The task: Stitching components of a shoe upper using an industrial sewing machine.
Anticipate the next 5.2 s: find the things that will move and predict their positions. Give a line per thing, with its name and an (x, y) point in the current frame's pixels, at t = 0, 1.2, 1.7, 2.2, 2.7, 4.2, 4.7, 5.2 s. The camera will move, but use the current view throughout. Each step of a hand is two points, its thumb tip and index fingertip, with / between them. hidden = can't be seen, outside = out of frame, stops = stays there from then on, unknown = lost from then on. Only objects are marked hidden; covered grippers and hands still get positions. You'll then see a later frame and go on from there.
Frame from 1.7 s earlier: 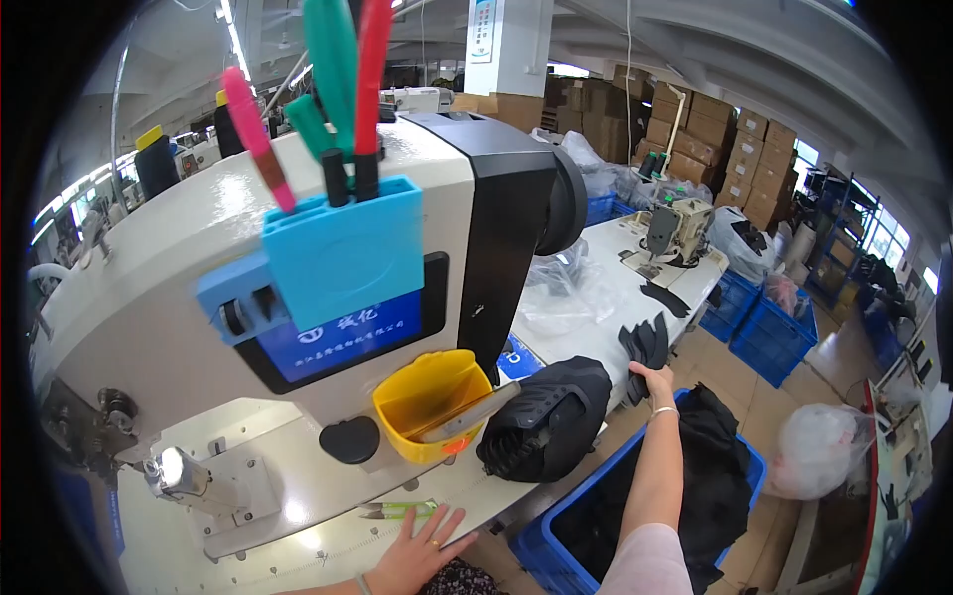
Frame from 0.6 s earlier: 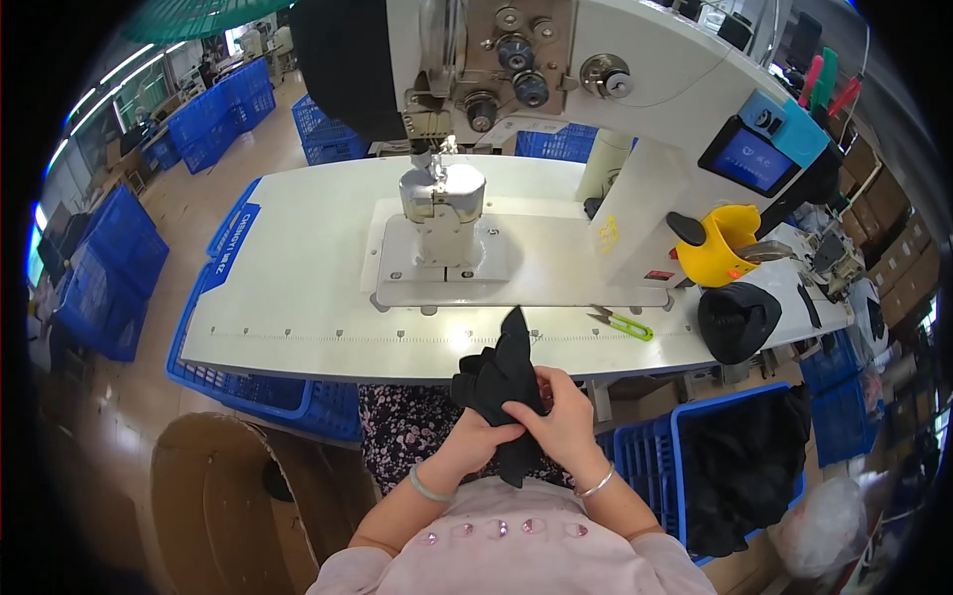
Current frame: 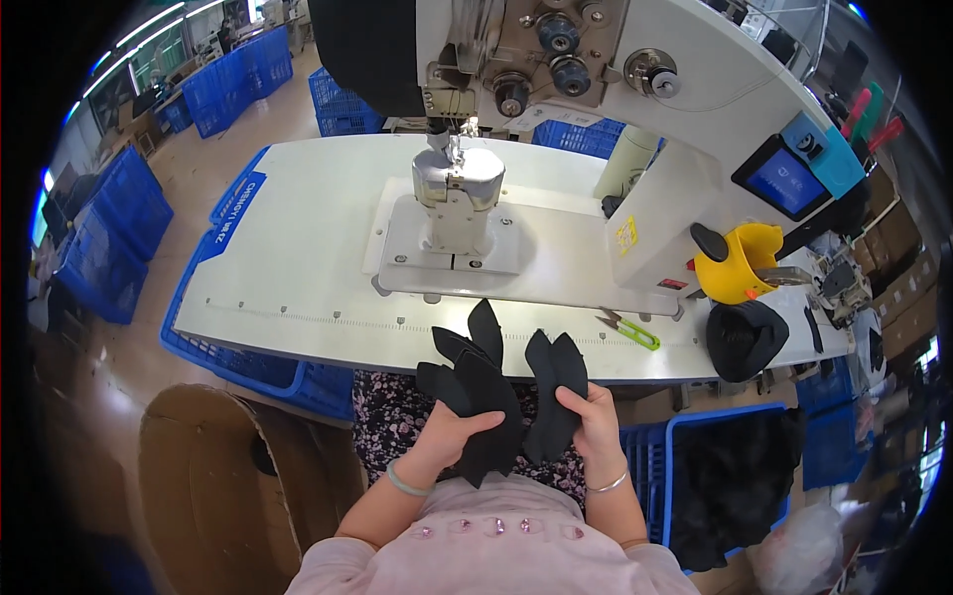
stack of curved black fabric pieces: (494, 399) (510, 386) (508, 386) (517, 384) (530, 390) (473, 295) (494, 299) (490, 309)
left hand: (500, 417)/(500, 384) (506, 407)/(496, 377) (502, 415)/(495, 366) (504, 412)/(494, 368) (505, 419)/(506, 377) (398, 266)/(403, 228) (479, 321)/(473, 292) (486, 337)/(482, 302)
right hand: (558, 392)/(552, 383) (539, 403)/(542, 376) (535, 406)/(528, 379) (535, 399)/(537, 374) (535, 393)/(536, 363) (492, 326)/(489, 281) (508, 326)/(517, 291) (507, 345)/(514, 291)

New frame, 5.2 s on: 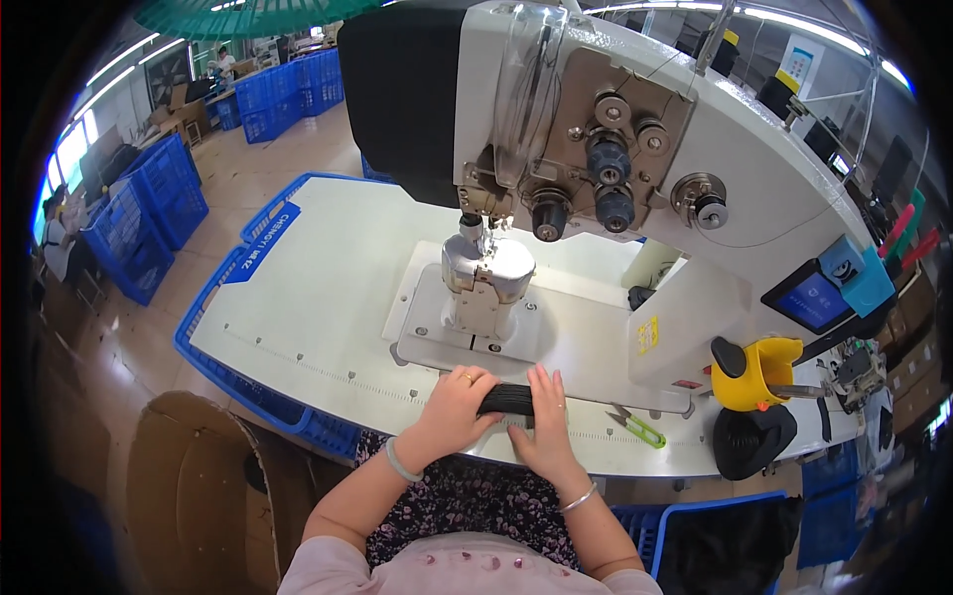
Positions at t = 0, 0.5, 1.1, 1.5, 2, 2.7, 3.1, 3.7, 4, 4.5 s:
stack of curved black fabric pieces: (503, 399) (408, 340) (387, 307) stops
black mesh shoe upper: hidden hidden hidden hidden hidden (744, 439) (691, 483) (494, 420) (511, 317) (509, 317)
single curved black fabric strip: hidden hidden hidden hidden hidden hidden hidden (427, 297) (387, 324) (418, 328)
left hand: (496, 417)/(497, 383) (413, 362)/(397, 345) (351, 351)/(309, 306) unknown
right hand: (516, 426)/(530, 376) (529, 439)/(556, 395) (565, 498)/(566, 494) (554, 479)/(555, 478) (604, 499)/(605, 504) (764, 442)/(764, 448) (748, 492)/(748, 482) (534, 405)/(512, 382) (536, 329)/(519, 308) (523, 334)/(514, 306)

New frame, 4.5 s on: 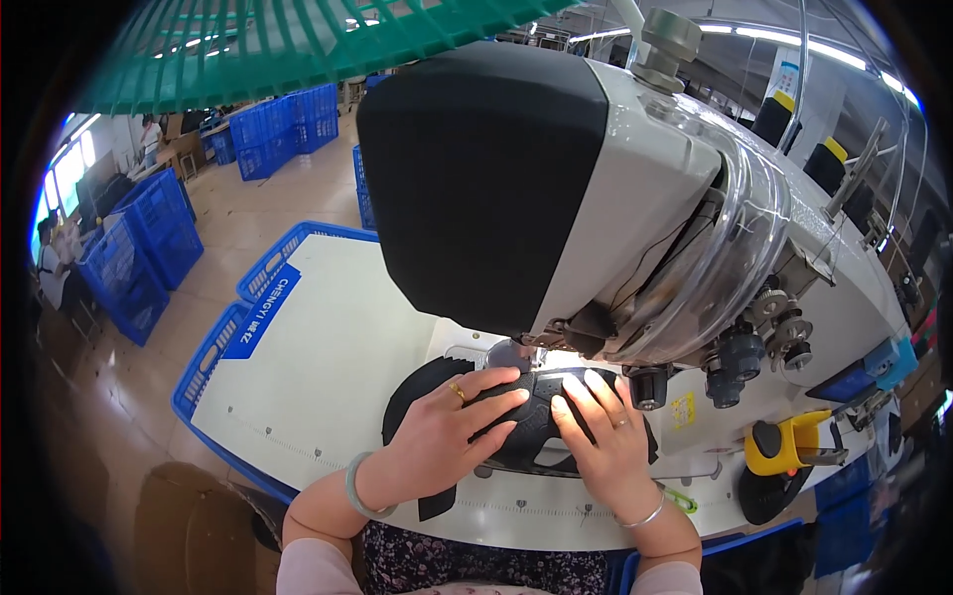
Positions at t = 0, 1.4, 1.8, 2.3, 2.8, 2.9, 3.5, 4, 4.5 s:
single curved black fabric strip: (459, 440) (467, 424) (468, 428) (463, 426) (477, 420) (476, 418) (462, 419) (470, 423) (479, 425)
left hand: (507, 429)/(521, 394) (508, 418)/(526, 394) (497, 402)/(520, 380) (495, 420)/(521, 393) (500, 409)/(523, 380) (497, 410)/(521, 379) (483, 403)/(517, 377) (491, 411)/(523, 380) (495, 404)/(525, 373)
right hand: (564, 430)/(557, 404) (574, 421)/(557, 396) (577, 435)/(548, 408) (570, 429)/(545, 401) (581, 420)/(555, 393) (577, 433)/(555, 401) (549, 437)/(554, 382) unknown

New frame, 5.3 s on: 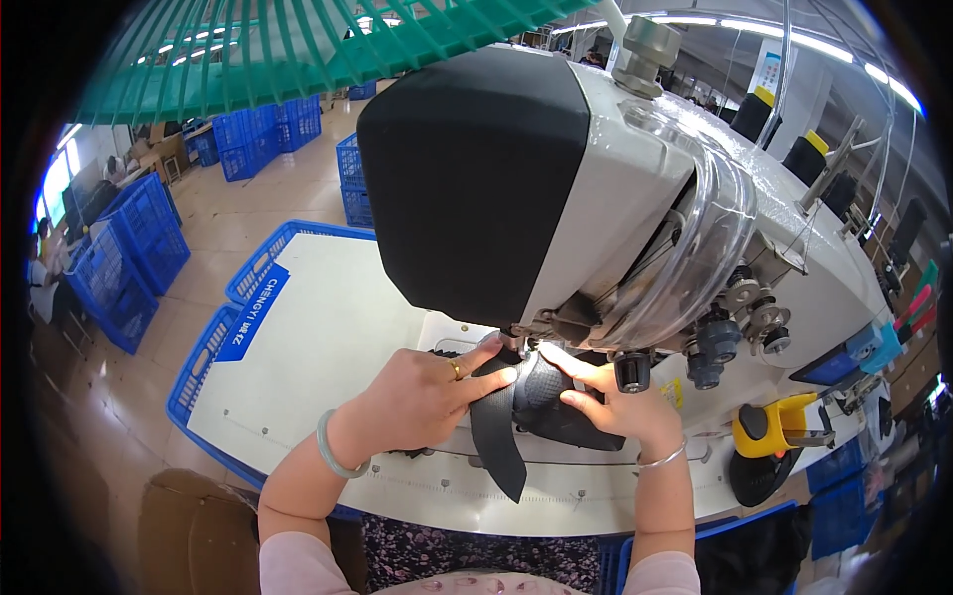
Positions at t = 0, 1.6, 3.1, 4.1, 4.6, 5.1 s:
black mesh shoe upper: (557, 399) (553, 374) (556, 361) stops
single curved black fabric strip: (494, 424) (525, 414) (538, 400) stops
left hand: (453, 398)/(504, 378) (482, 402)/(513, 377) (490, 397)/(524, 371) (497, 400)/(521, 376) (491, 395)/(521, 373) (499, 396)/(517, 375)
right hand: (556, 400)/(588, 391) (542, 433)/(534, 406) (546, 410)/(539, 392) (554, 414)/(538, 386) (544, 414)/(539, 379) (556, 423)/(540, 387)

